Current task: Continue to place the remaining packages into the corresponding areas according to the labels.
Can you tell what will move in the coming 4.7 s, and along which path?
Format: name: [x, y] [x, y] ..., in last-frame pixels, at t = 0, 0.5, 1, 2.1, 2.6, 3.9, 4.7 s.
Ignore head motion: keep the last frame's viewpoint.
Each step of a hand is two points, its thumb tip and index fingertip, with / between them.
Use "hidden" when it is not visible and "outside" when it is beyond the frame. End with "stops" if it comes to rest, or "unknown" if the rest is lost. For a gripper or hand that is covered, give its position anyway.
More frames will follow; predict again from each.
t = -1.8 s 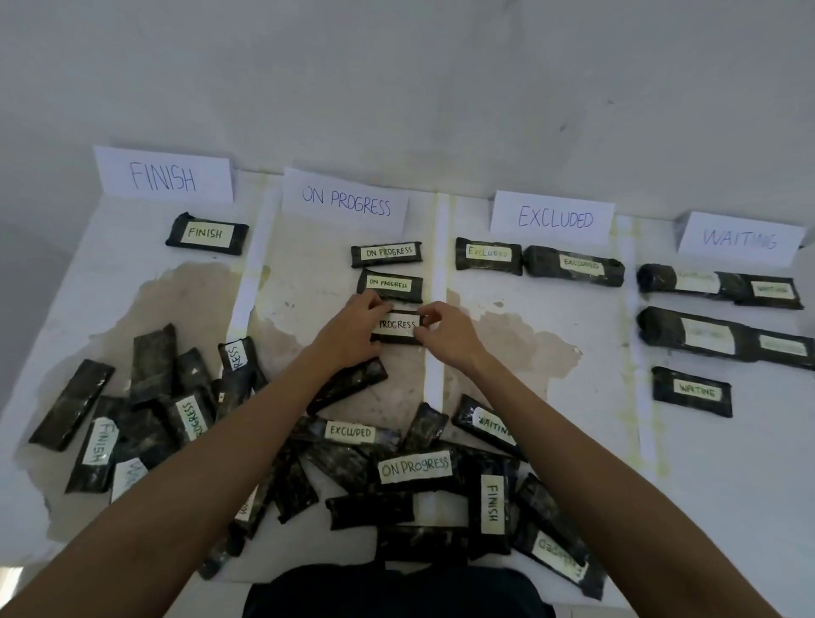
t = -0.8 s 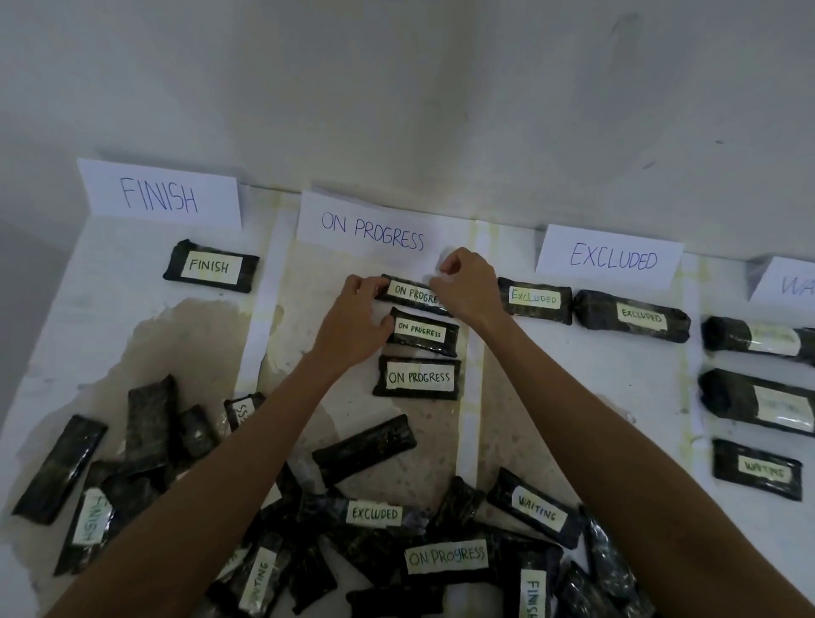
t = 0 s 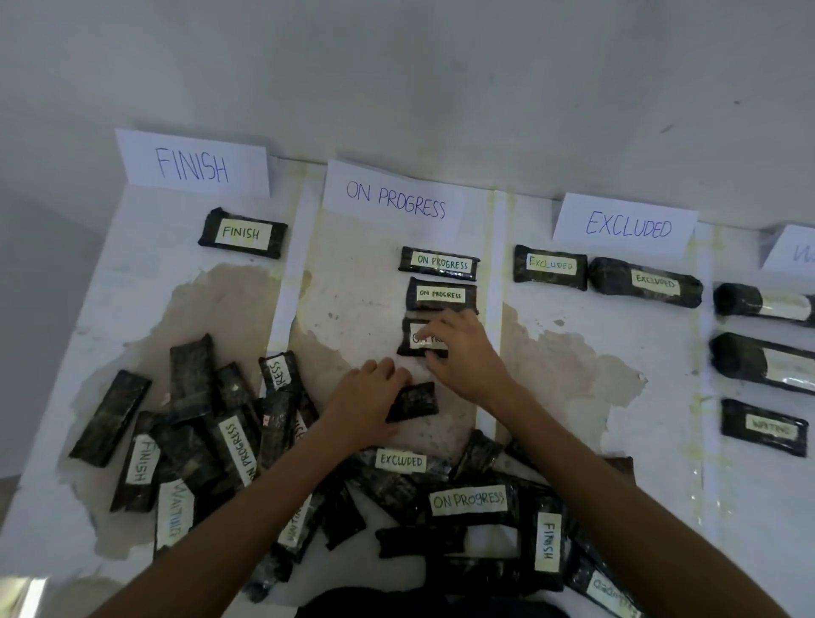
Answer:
black WAITING package with faint lettering: [397, 405] [403, 373] [404, 351] [763, 476] outside stops
black EXCLUDED package: hidden hidden [704, 600] [704, 600] [704, 600] [695, 587] [693, 390]
left hand: [398, 426]/[404, 380] [392, 366]/[416, 365] [403, 359]/[377, 310] [708, 483]/[710, 434] [778, 478]/[790, 441] [671, 591]/[687, 551] [631, 405]/[634, 356]
right hand: [429, 353]/[422, 338] [435, 353]/[426, 336] [397, 391]/[422, 344] [813, 518]/[796, 468] outside outside/[709, 576] [698, 416]/[693, 368]

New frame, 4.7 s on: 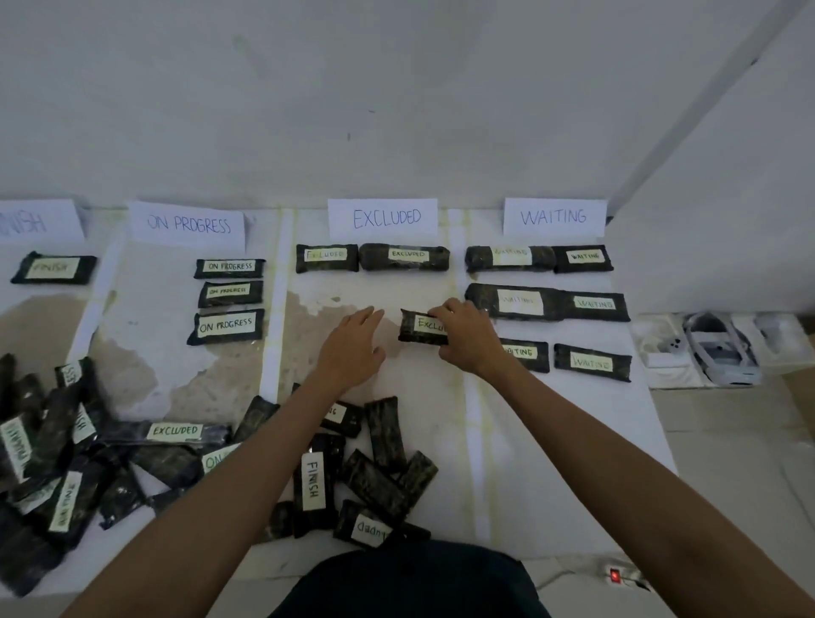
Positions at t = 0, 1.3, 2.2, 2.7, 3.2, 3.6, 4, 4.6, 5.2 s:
black EXCLUDED package: [433, 327] [418, 292] stops
short black WAITING package: [385, 433] [383, 433] [368, 406] [359, 410] [443, 385] [523, 401] stops
small black FINISH package: [416, 477] [416, 477] [416, 477] [416, 477] [416, 477] [416, 477] [416, 478] [416, 478] [433, 436]
left hand: [378, 346]/[378, 307] [359, 417]/[363, 384] [345, 402]/[350, 389] [356, 376]/[361, 372] [434, 416]/[422, 368] [504, 425]/[508, 379] [508, 413]/[513, 381] [436, 493]/[417, 445] [419, 421]/[421, 397]
right hand: [441, 347]/[433, 310] [382, 429]/[378, 386] [382, 432]/[373, 385] [366, 403]/[367, 376] [442, 391]/[462, 375] [543, 405]/[550, 393] [550, 404]/[565, 392] [472, 446]/[472, 429] [464, 448]/[460, 432]

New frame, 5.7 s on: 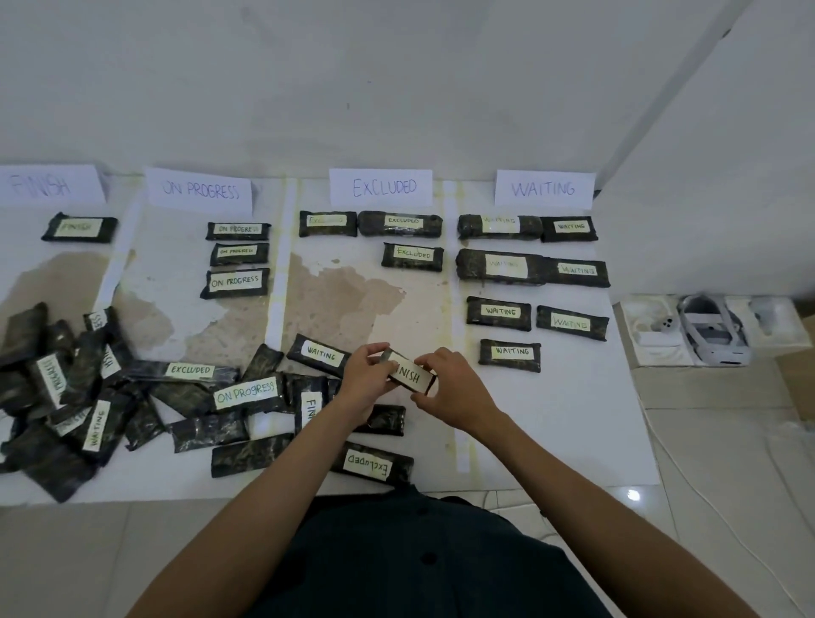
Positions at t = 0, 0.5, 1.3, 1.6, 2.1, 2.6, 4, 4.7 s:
small black FINISH package: [407, 372] [304, 341] [84, 273] [81, 263] [66, 259] [73, 259] stops
wide black EXCLUDED package: [24, 334] [24, 334] hidden hidden [15, 332] [6, 329] [321, 251] [330, 251]
left hand: [393, 363]/[389, 348] [263, 339]/[256, 316] [29, 313]/[28, 288] [43, 317]/[28, 308] [11, 308]/[14, 291] outside [292, 258]/[301, 255] [290, 282]/[297, 261]
right hand: [413, 393]/[417, 359] [315, 360]/[314, 329] [84, 289]/[97, 272] [78, 275]/[86, 255] [64, 273]/[75, 256] outside/[8, 298] [337, 250]/[353, 244] [336, 282]/[344, 272]

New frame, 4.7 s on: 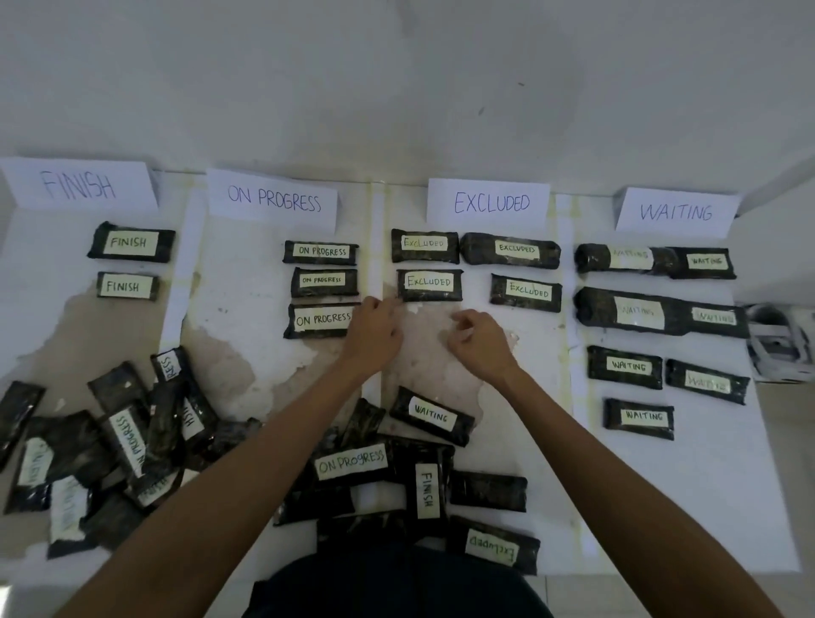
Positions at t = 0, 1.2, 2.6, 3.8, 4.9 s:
black WAITING package with bold lettering: [432, 415] [532, 448] [708, 433] [715, 437] [715, 437]
narrow black ON PROGRESS package: [488, 491] [488, 491] [488, 491] [522, 469] [456, 450]
left hand: [393, 330]/[397, 301] [495, 463]/[510, 420] [623, 497]/[602, 450] [520, 485]/[528, 447] [428, 449]/[422, 421]
right hand: [450, 333]/[453, 316] [559, 480]/[547, 432] [738, 462]/[723, 426] [564, 499]/[554, 458] [486, 472]/[475, 433]

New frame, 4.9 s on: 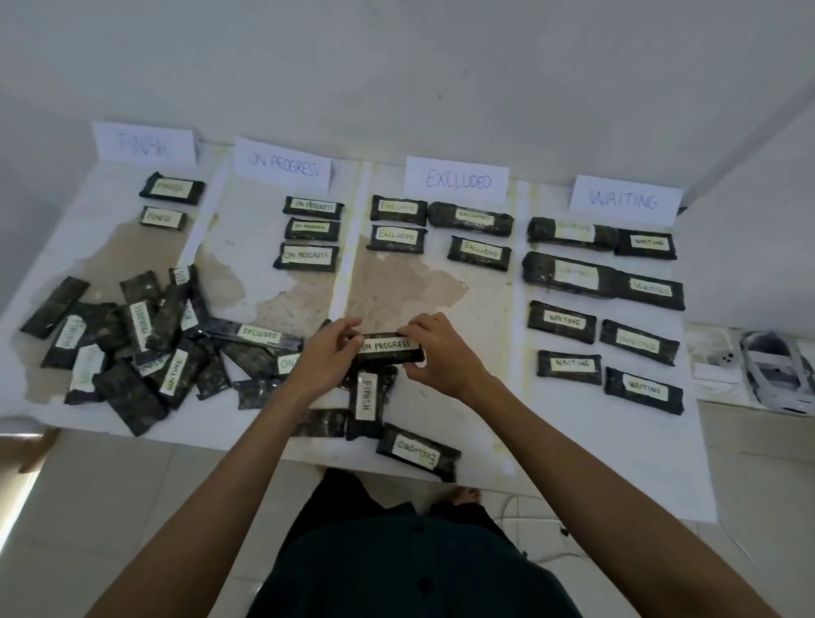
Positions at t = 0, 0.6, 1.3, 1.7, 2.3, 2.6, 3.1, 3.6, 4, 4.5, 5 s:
narrow black ON PROGRESS package: [387, 347] [290, 283] [296, 288] stops
long thin EXCLUDED package: [256, 335] [256, 335] [259, 332] [290, 294] [397, 278] [392, 275] [403, 280] stops
large black ON PROGRESS package: [295, 364] [295, 364] [295, 364] [295, 364] [295, 364] [295, 364] [308, 358] [269, 269] [245, 208] [249, 202] [255, 206]
left hand: [360, 334]/[362, 319] [251, 297]/[255, 270] [243, 333]/[252, 318] [261, 302]/[266, 273] [353, 288]/[359, 259] [318, 317]/[325, 295] [297, 381]/[296, 336] [238, 283]/[225, 239] [211, 231]/[205, 193] [213, 226]/[214, 196] [180, 278]/[183, 264]
right hand: [408, 364]/[403, 333] [302, 299]/[306, 273] [264, 343]/[265, 325] [301, 302]/[297, 280] [409, 289]/[405, 273] [388, 298]/[385, 278] [322, 374]/[314, 338] [282, 289]/[279, 253] [253, 227]/[254, 197] [254, 214]/[255, 189] [198, 259]/[198, 242]

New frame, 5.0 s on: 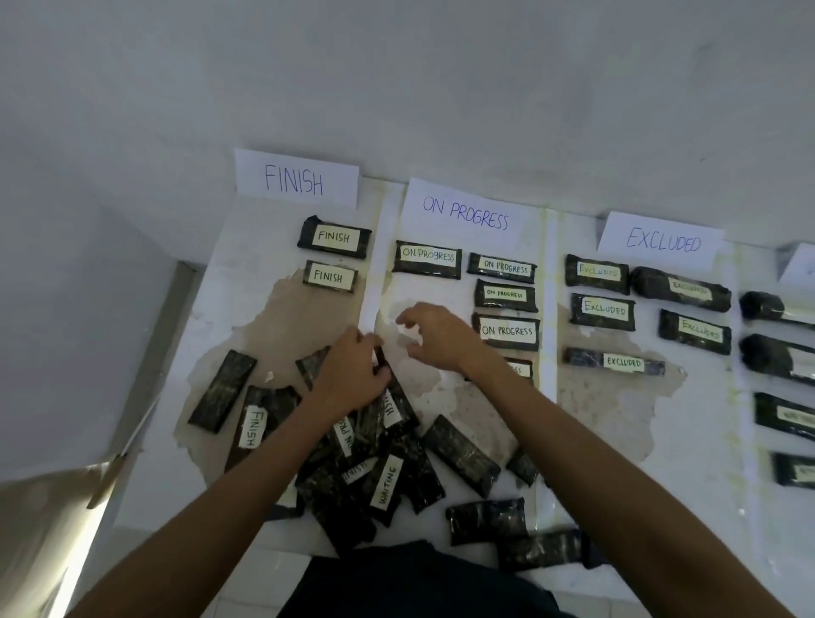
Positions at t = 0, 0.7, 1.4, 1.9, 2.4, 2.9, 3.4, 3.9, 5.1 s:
slim black EXCLUDED package: [371, 401] [366, 405] [430, 421] [519, 429] [677, 397] [693, 383] [702, 386] stops
large black FINISH package: [608, 520] [608, 520] [608, 520] [608, 520] [608, 520] [608, 520] [614, 524] [613, 516] [349, 371]
left hand: [388, 366]/[380, 343] [359, 384]/[377, 349] [434, 408]/[443, 368] [504, 430]/[526, 409] [614, 408]/[621, 371] [641, 415]/[651, 394] [608, 525]/[626, 479] [618, 500]/[624, 490] [334, 400]/[337, 352]
right hand: [410, 344]/[400, 319] [399, 404]/[397, 384] [432, 433]/[452, 389] [547, 449]/[531, 411] [709, 427]/[697, 392] [723, 407]/[714, 375] [674, 476]/[663, 440] [656, 494]/[644, 464] [403, 395]/[409, 345]

